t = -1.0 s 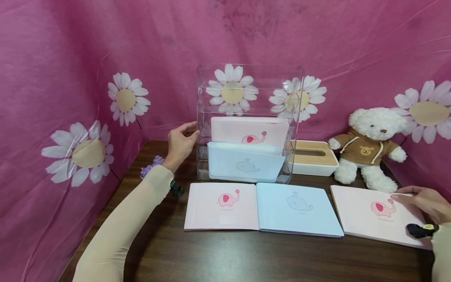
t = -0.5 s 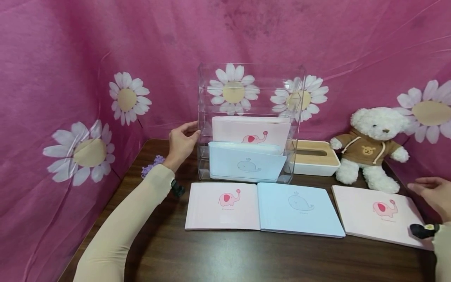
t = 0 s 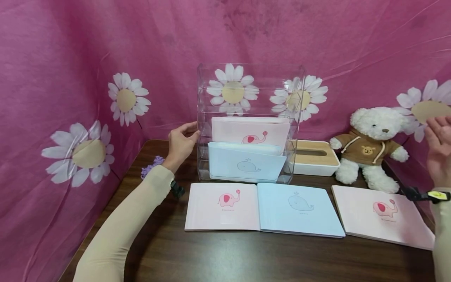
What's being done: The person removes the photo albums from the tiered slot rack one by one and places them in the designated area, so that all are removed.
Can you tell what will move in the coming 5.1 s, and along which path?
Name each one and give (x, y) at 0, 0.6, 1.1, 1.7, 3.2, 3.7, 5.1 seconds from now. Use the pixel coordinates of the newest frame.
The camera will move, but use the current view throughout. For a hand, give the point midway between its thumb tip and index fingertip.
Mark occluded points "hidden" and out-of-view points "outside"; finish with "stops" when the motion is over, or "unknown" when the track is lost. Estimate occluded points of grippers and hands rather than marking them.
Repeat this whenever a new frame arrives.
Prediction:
pink elephant photo album: (249, 136) (249, 136) (249, 136) (249, 136) (248, 138) (251, 134) (273, 172)

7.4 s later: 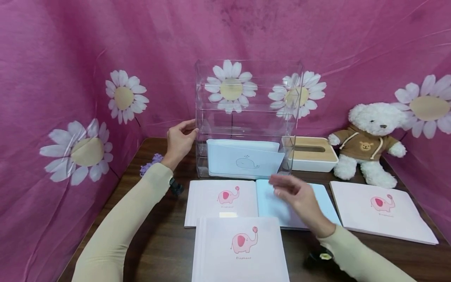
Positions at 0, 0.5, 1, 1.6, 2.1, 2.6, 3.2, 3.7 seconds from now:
right hand: (278, 185) (319, 136) (315, 118) (285, 132) (276, 143) (269, 149) (267, 153) (271, 146)

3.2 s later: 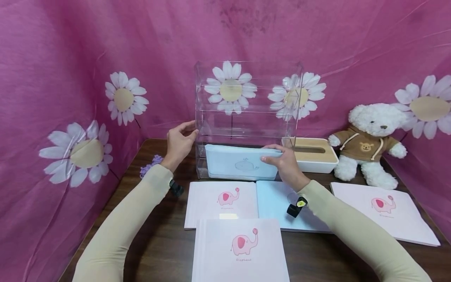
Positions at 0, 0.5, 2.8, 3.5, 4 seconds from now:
blue whale photo album: (244, 162) (248, 158) (332, 252) stops
right hand: (267, 154) (271, 147) (352, 225) (357, 215) unknown

